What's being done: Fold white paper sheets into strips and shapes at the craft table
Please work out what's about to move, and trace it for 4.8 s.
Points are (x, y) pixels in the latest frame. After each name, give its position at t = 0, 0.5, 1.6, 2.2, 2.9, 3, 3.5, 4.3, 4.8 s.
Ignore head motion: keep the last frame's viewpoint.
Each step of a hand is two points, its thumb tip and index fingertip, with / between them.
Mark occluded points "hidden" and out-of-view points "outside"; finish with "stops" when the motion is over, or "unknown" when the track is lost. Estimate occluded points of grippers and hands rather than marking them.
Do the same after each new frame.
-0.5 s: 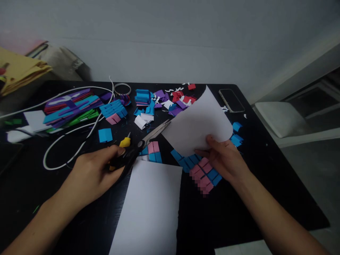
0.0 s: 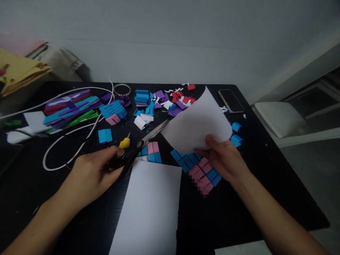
left hand: (129, 163)/(123, 161) (129, 163)/(118, 158) (129, 164)/(126, 159) (127, 163)/(127, 160) (126, 164)/(125, 158) (126, 164)/(125, 159) (126, 164)/(125, 159) (136, 167)/(127, 160) (128, 166)/(129, 159)
right hand: (206, 135)/(205, 122) (205, 136)/(204, 122) (199, 142)/(199, 124) (199, 142)/(197, 125) (199, 141)/(197, 125) (199, 141)/(197, 125) (199, 142)/(197, 125) (196, 146)/(194, 130) (193, 147)/(192, 131)

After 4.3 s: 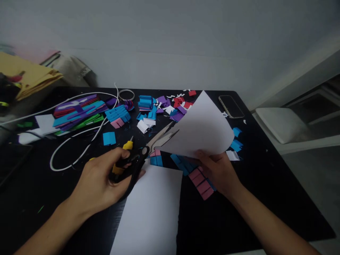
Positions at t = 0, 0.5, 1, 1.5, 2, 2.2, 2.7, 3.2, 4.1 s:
square white paper sheet: (200, 130) (200, 129) (192, 135) (197, 132) (197, 131) (197, 131) (196, 131) (192, 133) (200, 131)
left hand: (139, 169)/(130, 162) (131, 167)/(132, 161) (131, 167)/(132, 161) (133, 167)/(132, 162) (131, 168)/(131, 163) stops
right hand: (196, 150)/(195, 134) (194, 151)/(192, 135) (194, 153)/(194, 135) (194, 152)/(193, 136) (194, 152)/(192, 140) (195, 152)/(193, 139) (194, 153)/(192, 140) (203, 145)/(200, 131) (202, 143)/(200, 130)

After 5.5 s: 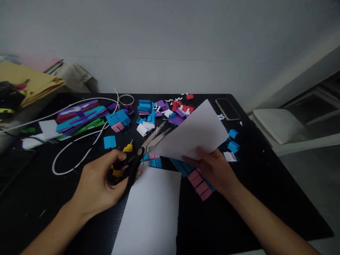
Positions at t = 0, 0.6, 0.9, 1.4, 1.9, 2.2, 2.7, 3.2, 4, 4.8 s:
black-handled scissors: (140, 152) (145, 155) (145, 155) (147, 155) (147, 155) (147, 156) (148, 155) (147, 156) (141, 138) (169, 129)
square white paper sheet: (193, 135) (194, 136) (194, 137) (194, 137) (194, 138) (193, 139) (192, 139) (193, 139) (202, 133) (219, 132)
left hand: (136, 169)/(125, 166) (133, 170)/(131, 166) (132, 170)/(130, 165) (130, 169)/(131, 165) (131, 170)/(132, 167) (132, 170)/(133, 167) (132, 170)/(133, 168) (132, 170)/(132, 170) (140, 157)/(130, 153) (169, 137)/(166, 129)
right hand: (199, 146)/(196, 135) (197, 150)/(195, 137) (196, 150)/(192, 137) (195, 150)/(193, 139) (195, 151)/(193, 137) (194, 151)/(189, 140) (195, 151)/(189, 141) (193, 151)/(189, 147) (211, 135)/(209, 130) (214, 137)/(216, 136)

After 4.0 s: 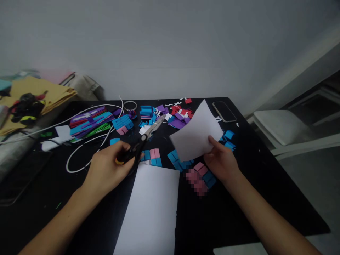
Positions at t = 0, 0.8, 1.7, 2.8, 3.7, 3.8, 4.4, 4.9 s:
black-handled scissors: (143, 139) (168, 131) hidden (165, 137) stops
square white paper sheet: (197, 134) (208, 131) (168, 164) (201, 125) (190, 126) stops
white paper sheet with a torn edge: (151, 209) (151, 209) (151, 209) (125, 155) (164, 163) (165, 166) (166, 163) (164, 173)
left hand: (142, 155)/(133, 152) (169, 139)/(166, 132) (156, 167)/(156, 166) (125, 151)/(128, 158) (149, 163)/(151, 162) (151, 164)/(152, 162) (147, 162)/(147, 174) (138, 164)/(149, 166)
right hand: (206, 136)/(205, 131) (209, 137)/(210, 137) (181, 163)/(179, 158) (219, 124)/(221, 128) (186, 145)/(173, 149) (179, 153)/(172, 150) (171, 166)/(171, 156) (171, 167)/(170, 157)

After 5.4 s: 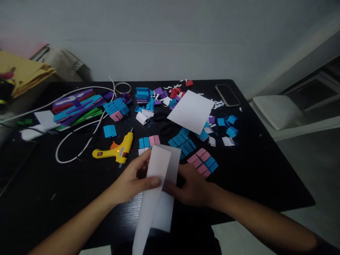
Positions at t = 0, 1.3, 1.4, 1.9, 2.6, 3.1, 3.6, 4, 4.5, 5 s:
white paper sheet with a torn edge: (157, 190) (139, 207) (139, 207) (137, 208) (136, 207) (134, 211) stops
left hand: (162, 180)/(166, 155) (163, 172)/(161, 170) (164, 173)/(161, 171) (163, 174)/(161, 172) (162, 173)/(159, 173) (162, 178)/(158, 177) stops
right hand: (159, 188)/(159, 180) (163, 177)/(167, 175) (163, 177)/(167, 175) (163, 180)/(167, 176) (166, 178)/(165, 167) (165, 185)/(162, 173) (166, 185)/(162, 175) (165, 185)/(161, 175) (165, 184)/(162, 174) (168, 175)/(168, 171)

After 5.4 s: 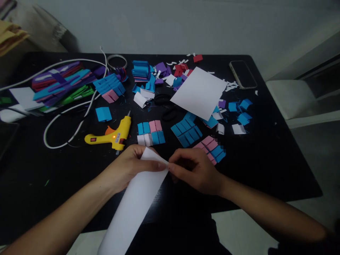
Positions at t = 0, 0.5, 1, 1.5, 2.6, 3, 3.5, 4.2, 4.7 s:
white paper sheet with a torn edge: (133, 201) (141, 197) (141, 197) (148, 226) (181, 181) (185, 186) (186, 184) stops
left hand: (166, 165)/(161, 165) (153, 141)/(153, 145) (155, 143)/(153, 149) (174, 169)/(166, 176) (161, 157)/(152, 163) (164, 164)/(159, 157) (164, 165)/(166, 149) (161, 163)/(167, 152) (161, 164)/(166, 153)
right hand: (165, 171)/(168, 172) (171, 160)/(174, 162) (173, 157)/(175, 159) (167, 159)/(171, 163) (165, 161)/(168, 147) (166, 156)/(168, 144) (166, 159)/(168, 144) (167, 159)/(169, 147) (167, 163)/(169, 147)

